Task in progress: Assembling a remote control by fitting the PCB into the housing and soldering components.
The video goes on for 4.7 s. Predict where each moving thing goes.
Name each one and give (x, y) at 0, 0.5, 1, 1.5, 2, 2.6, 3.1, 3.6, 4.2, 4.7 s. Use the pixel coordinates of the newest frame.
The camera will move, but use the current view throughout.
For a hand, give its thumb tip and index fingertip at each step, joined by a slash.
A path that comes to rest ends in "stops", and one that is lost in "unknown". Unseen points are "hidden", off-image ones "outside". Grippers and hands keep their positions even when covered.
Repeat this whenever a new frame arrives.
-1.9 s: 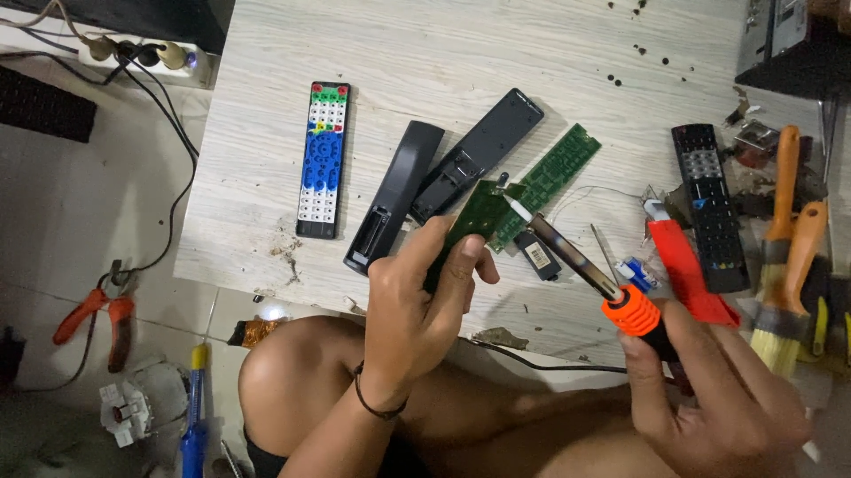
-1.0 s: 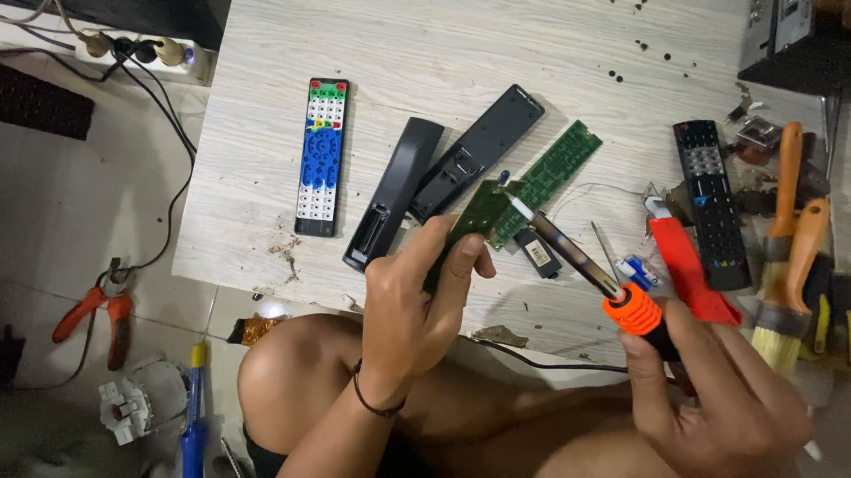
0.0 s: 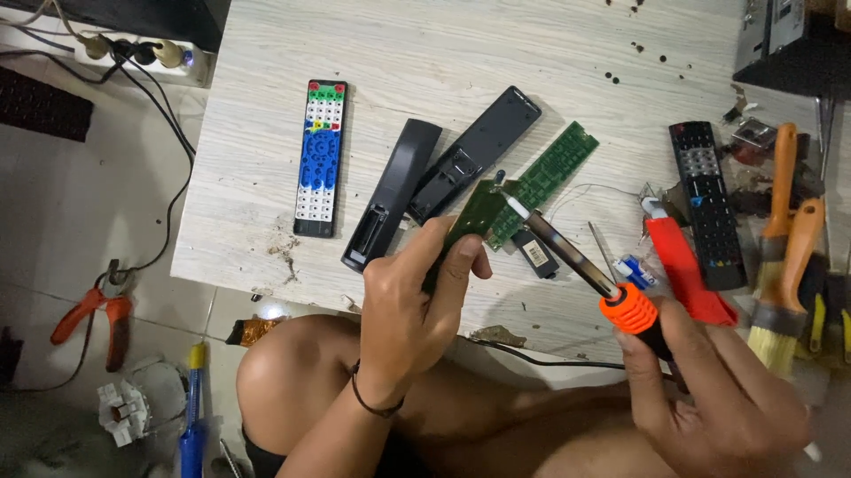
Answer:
left hand: (474, 245)/(480, 243) (476, 245)/(482, 231) (476, 245)/(480, 252) (473, 240)/(483, 242) (475, 243)/(489, 225) (476, 244)/(486, 239) (473, 250)/(475, 250) (458, 250)/(465, 219) (461, 246)/(465, 217) (464, 242)/(469, 222)

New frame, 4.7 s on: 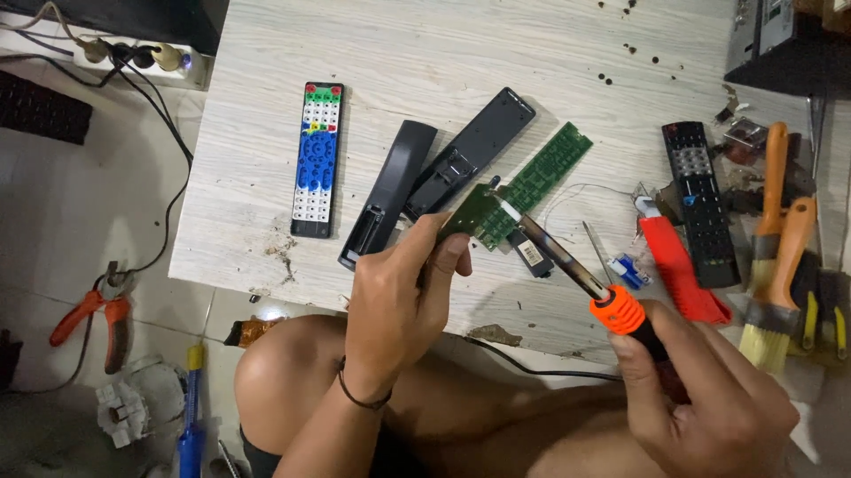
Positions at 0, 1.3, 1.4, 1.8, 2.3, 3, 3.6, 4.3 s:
dark green circuit board: (453, 231) (452, 229) (452, 230) (448, 220) (454, 226) (454, 230) (452, 231) (348, 459)
orange and black soldering iron: (613, 305) (614, 305) (614, 303) (616, 304) (607, 302) (609, 304) (609, 305) outside
left hand: (460, 240)/(465, 221) (460, 240)/(465, 247) (462, 240)/(472, 224) (458, 231)/(464, 188) (465, 240)/(473, 224) (465, 245)/(473, 211) (462, 246)/(473, 214) (392, 365)/(392, 351)
right hand: (630, 340)/(647, 308) (632, 340)/(649, 308) (632, 336)/(651, 307) (633, 339)/(649, 310) (625, 337)/(648, 304) (629, 340)/(644, 303) (632, 343)/(646, 307) (849, 306)/outside

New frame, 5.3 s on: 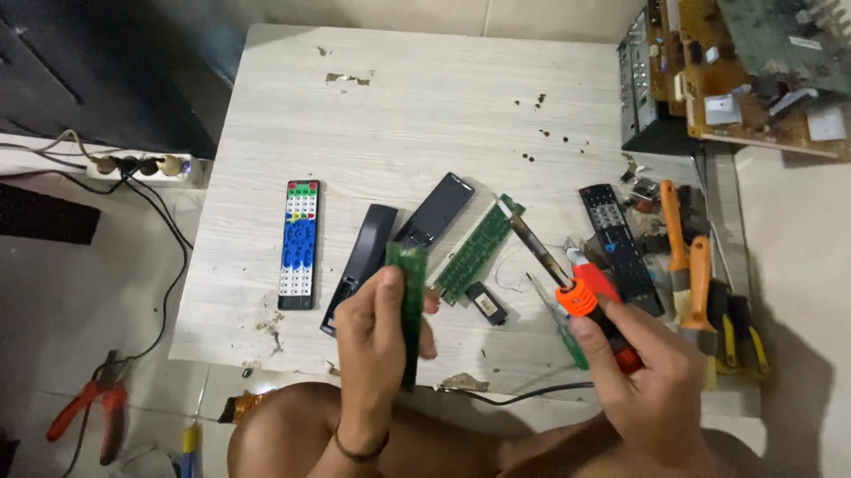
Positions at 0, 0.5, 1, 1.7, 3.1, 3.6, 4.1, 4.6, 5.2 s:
dark green circuit board: (411, 308) (414, 284) (414, 272) (415, 271) (398, 268) (404, 271) (410, 276) stops
orange and black soldering iron: (573, 293) (557, 308) (550, 321) (551, 324) (558, 330) (550, 333) stops
left hand: (390, 273)/(429, 305) (412, 266)/(439, 279) (419, 268)/(447, 271) (425, 271)/(451, 271) (408, 271)/(428, 267) (405, 271)/(435, 274) (417, 276)/(442, 276) stops
right hand: (579, 328)/(593, 306) (573, 345)/(587, 315) (563, 353)/(576, 324) (562, 357)/(576, 321) (569, 363)/(581, 322) (562, 367)/(576, 326) stops

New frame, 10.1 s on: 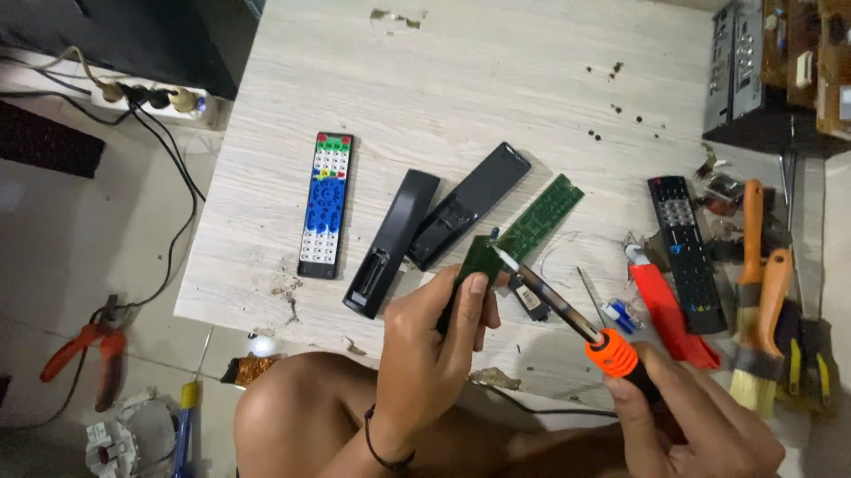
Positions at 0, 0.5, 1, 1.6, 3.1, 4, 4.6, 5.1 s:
left hand: (483, 282)/(505, 284) (484, 280)/(503, 283) (480, 283)/(502, 286) (481, 283)/(501, 285) (473, 281)/(478, 290) (472, 284)/(475, 289) (473, 284)/(461, 309) (475, 277)/(459, 299)
right hand: (617, 391)/(640, 346) (624, 387)/(644, 349) (623, 390)/(638, 348) (619, 389)/(642, 346) (631, 384)/(646, 345) (636, 402)/(636, 341) (641, 386)/(648, 346) (637, 374)/(646, 336)

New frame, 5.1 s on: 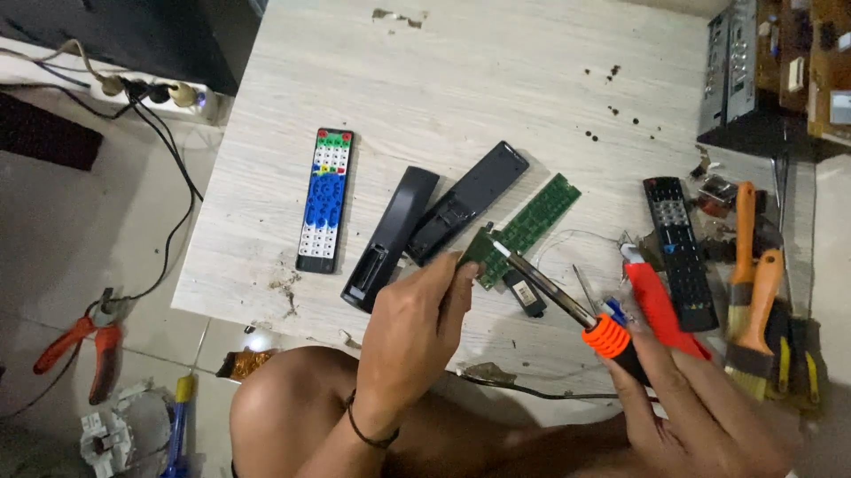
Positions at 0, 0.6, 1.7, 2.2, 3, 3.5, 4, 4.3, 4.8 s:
right hand: (628, 371)/(637, 333) (625, 371)/(621, 365) (628, 373)/(636, 341) (627, 376)/(630, 358) (618, 369)/(634, 343) (624, 366)/(639, 341) (620, 366)/(637, 337) (623, 364)/(636, 340) (619, 366)/(626, 352)

